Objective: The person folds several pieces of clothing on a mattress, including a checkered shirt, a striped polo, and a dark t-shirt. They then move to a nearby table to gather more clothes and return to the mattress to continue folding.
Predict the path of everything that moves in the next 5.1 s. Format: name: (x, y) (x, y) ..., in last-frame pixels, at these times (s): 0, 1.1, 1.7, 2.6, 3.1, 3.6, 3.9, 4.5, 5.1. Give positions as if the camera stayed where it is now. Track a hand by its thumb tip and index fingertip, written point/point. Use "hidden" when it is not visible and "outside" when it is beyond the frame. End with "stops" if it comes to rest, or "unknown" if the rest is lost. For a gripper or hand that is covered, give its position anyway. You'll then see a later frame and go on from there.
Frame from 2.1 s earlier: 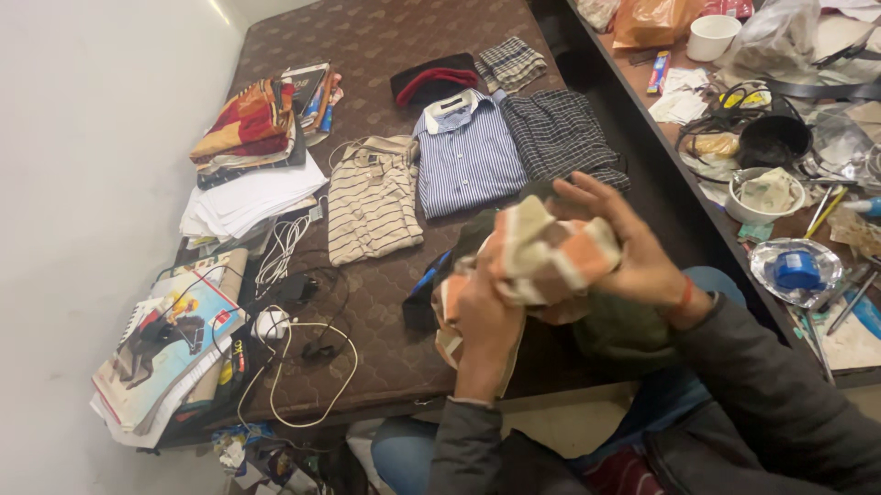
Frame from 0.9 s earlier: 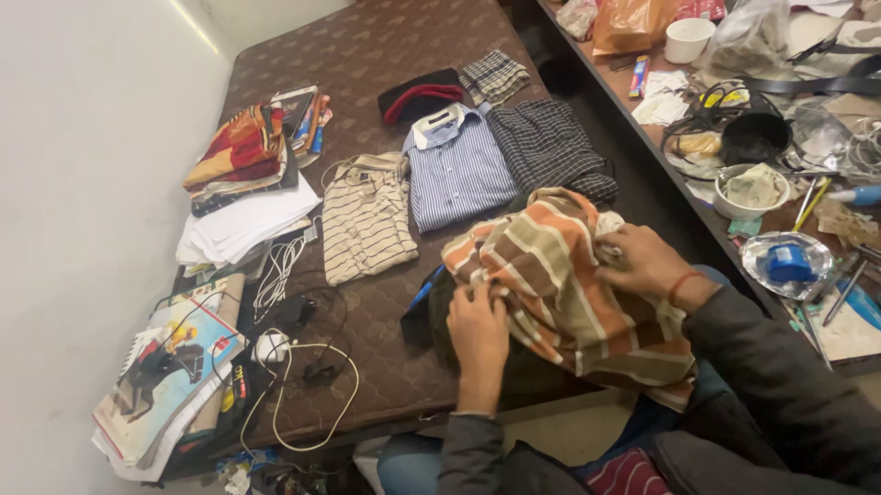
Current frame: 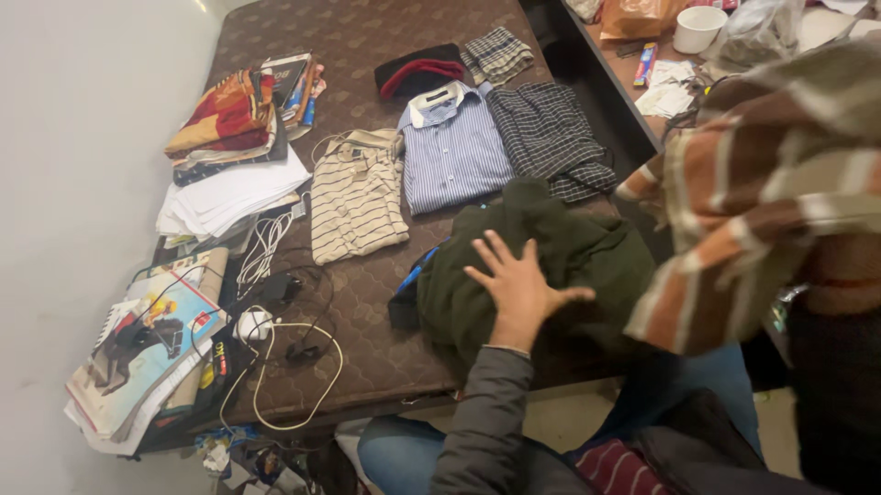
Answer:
orange and brown striped polo shirt: (764, 193) (508, 252) (528, 280) (493, 303) (502, 298) (502, 298) (492, 298) (485, 287) (461, 281)
dark green garment: (544, 282) (395, 291) (127, 357) (146, 356) stops
left hand: (589, 298)/(524, 234) (357, 280)/(336, 281) (110, 351)/(111, 384) (489, 271)/(487, 227) (493, 270)/(498, 238) (495, 246)/(491, 226) (482, 233)/(477, 208) (465, 241)/(445, 226) (406, 215)/(397, 207)
right hand: (651, 199)/(656, 172) (524, 227)/(525, 202) (542, 257)/(525, 228) (496, 274)/(489, 253) (522, 248)/(526, 228) (516, 232)/(516, 208) (493, 230)/(489, 215) (498, 201)/(501, 207) (516, 231)/(483, 197)

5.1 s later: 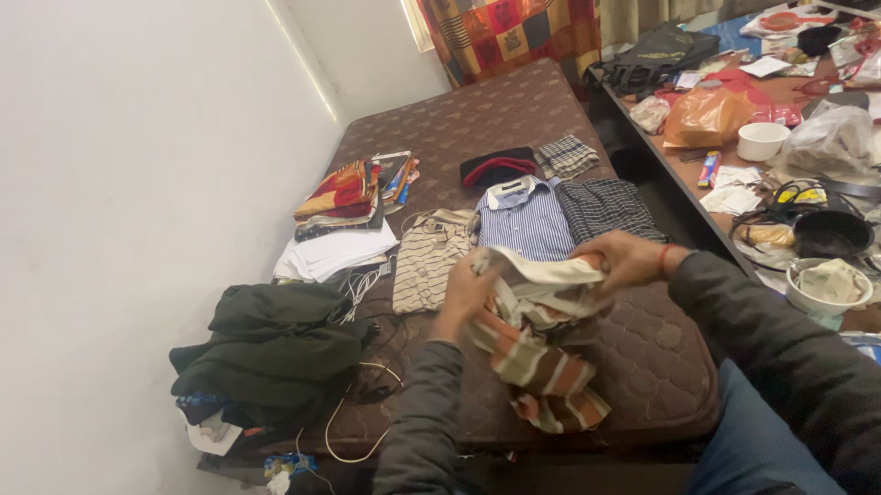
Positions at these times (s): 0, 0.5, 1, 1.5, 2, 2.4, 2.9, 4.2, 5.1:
orange and brown striped polo shirt: (542, 334) (548, 247) (560, 251) (596, 352) (594, 360) (605, 351) (607, 350) (557, 329) (574, 308)
left hand: (502, 268)/(493, 261) (435, 195)/(441, 189) (363, 171)/(372, 165) (461, 258)/(459, 255) (497, 273)/(493, 261) (490, 246)/(476, 239) (547, 275)/(543, 269) (427, 274)/(423, 263) (414, 221)/(415, 218)
right hand: (600, 295)/(570, 263) (609, 178)/(596, 156) (741, 63)/(716, 66) (636, 219)/(630, 197) (577, 274)/(584, 252) (590, 220)/(591, 207) (539, 256)/(540, 265) (620, 181)/(613, 175) (653, 185)/(637, 177)

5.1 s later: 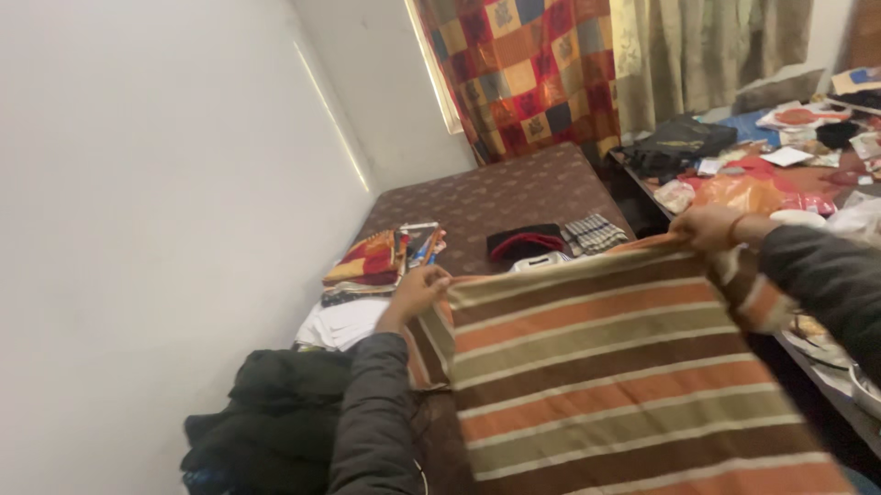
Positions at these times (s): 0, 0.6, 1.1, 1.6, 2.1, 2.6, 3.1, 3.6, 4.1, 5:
orange and brown striped polo shirt: (613, 378) (614, 389) (626, 389) (624, 415) (616, 415) (580, 409) (590, 420) (572, 417) (584, 402) (608, 411)
left hand: (447, 279)/(447, 276) (518, 347)/(510, 325) (576, 322)/(562, 296) (608, 330)/(583, 319) (591, 317)/(578, 305) (581, 321)/(583, 306) (568, 363)/(561, 361) (480, 355)/(458, 336) (515, 377)/(500, 357) outside/(552, 486)
right hand: (690, 253)/(673, 245) (679, 284)/(686, 275) (698, 258)/(695, 248) (702, 385)/(702, 351) (733, 447)/(728, 409) (642, 490)/(638, 464) (636, 408)/(631, 381) (516, 385)/(504, 351) (523, 326)/(532, 331) (549, 296)/(562, 289)

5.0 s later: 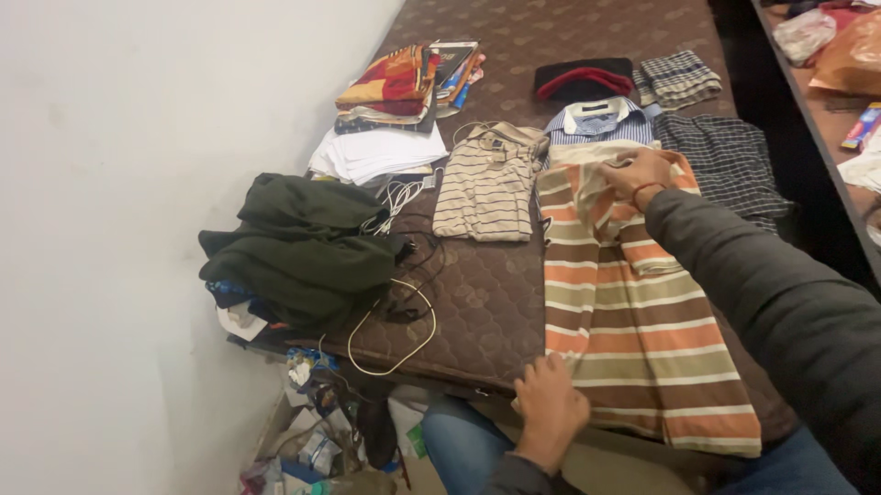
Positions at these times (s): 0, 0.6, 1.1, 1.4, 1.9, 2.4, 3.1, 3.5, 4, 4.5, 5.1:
orange and brown striped polo shirt: (636, 302) (644, 305) (658, 298) (647, 295) (645, 299) (642, 226) (640, 198) (626, 202) (622, 328) (607, 319) (482, 117)
left hand: (574, 397)/(559, 361) (638, 432)/(630, 403) (607, 403)/(588, 380) (598, 402)/(571, 373) (597, 413)/(591, 391) (566, 233)/(577, 238) (646, 243)/(667, 209) (590, 183)/(600, 173) (549, 363)/(553, 359) (512, 305)/(520, 300) (413, 142)/(418, 138)
right hand: (603, 171)/(621, 164) (618, 178)/(628, 170) (649, 338)/(634, 312) (704, 382)/(711, 348) (722, 424)/(722, 374) (744, 195)/(715, 222) (654, 299)/(632, 308) (679, 226)/(623, 228) (675, 352)/(694, 322) (667, 325)/(674, 281) (525, 123)/(532, 98)

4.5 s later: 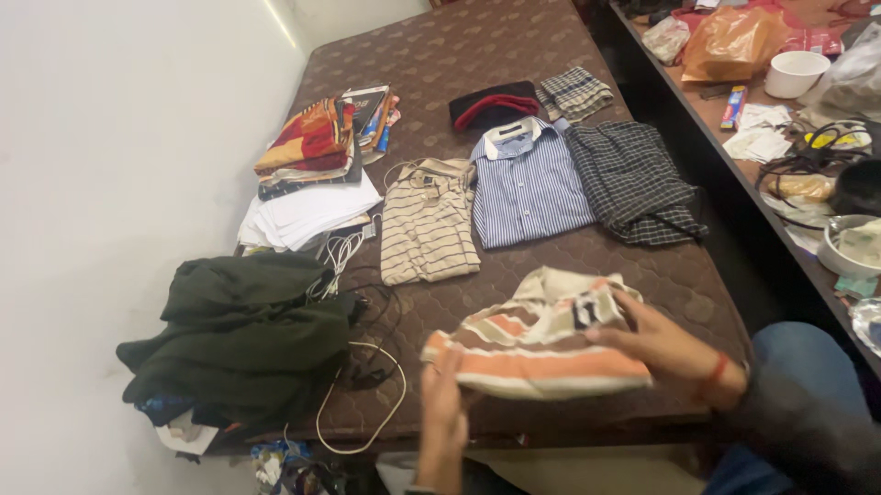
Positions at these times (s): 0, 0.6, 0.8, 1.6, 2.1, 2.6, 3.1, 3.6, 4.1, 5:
orange and brown striped polo shirt: (544, 341) (383, 166) (405, 214) (419, 219) stops
dark green garment: (241, 341) (241, 341) (241, 341) (241, 341) (241, 341) (241, 341) (241, 341) (218, 335) (235, 318) (286, 348)
black and blue SPORTS shorts: (162, 410) (162, 410) (162, 410) (162, 410) (162, 410) (162, 410) (162, 410) (162, 410) (162, 410) (143, 385)
left hand: (455, 348)/(463, 340) (325, 203)/(330, 197) (365, 248)/(359, 245) (527, 268)/(505, 239) (597, 339)/(575, 302) (599, 341)/(577, 306) (372, 345)/(334, 318) (294, 323)/(246, 339) (318, 239)/(282, 225) (164, 391)/(142, 409)
right hand: (595, 335)/(592, 291) (429, 169)/(431, 144) (451, 228)/(456, 218) (552, 267)/(554, 236) (637, 325)/(640, 295) (641, 330)/(641, 306) (633, 329)/(633, 304) (615, 338)/(612, 308) (611, 342)/(613, 311) (627, 343)/(627, 310)

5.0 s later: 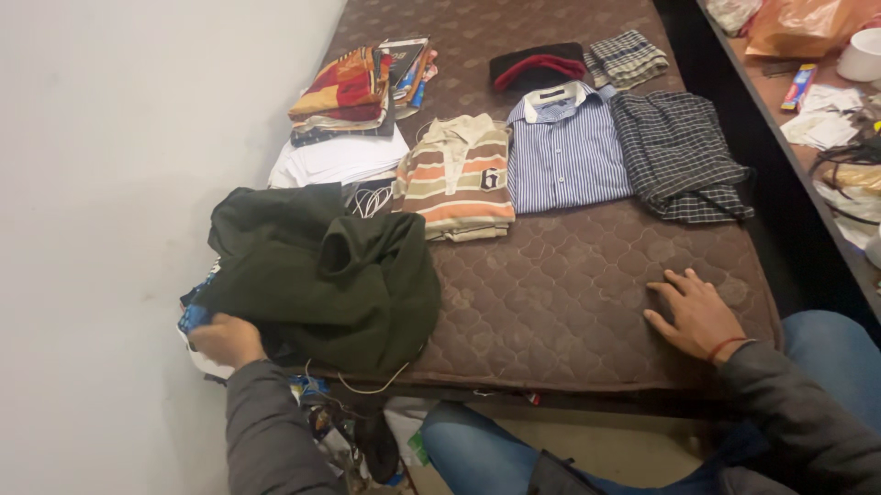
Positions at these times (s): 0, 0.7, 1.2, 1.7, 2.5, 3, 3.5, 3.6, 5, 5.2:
black and blue SPORTS shorts: (201, 311) (577, 226) (683, 302) (642, 308) (633, 318) (691, 286) (723, 371) (682, 354) (621, 201) (619, 249)
left hand: (218, 318)/(200, 330) (587, 283)/(588, 253) (622, 258)/(603, 232) (606, 332)/(577, 309) (493, 257)/(504, 252) (497, 257)/(479, 244) (646, 266)/(638, 183) (629, 246)/(618, 204) (465, 166)/(448, 152) (532, 162)/(519, 165)
right hand: (650, 314)/(655, 283) (606, 228)/(577, 196) (711, 269)/(637, 220) (684, 303)/(700, 282) (648, 255)/(637, 246) (733, 173)/(733, 147) (667, 235)/(639, 219) (662, 216)/(640, 198) (708, 73)/(718, 80) (616, 128)/(622, 140)

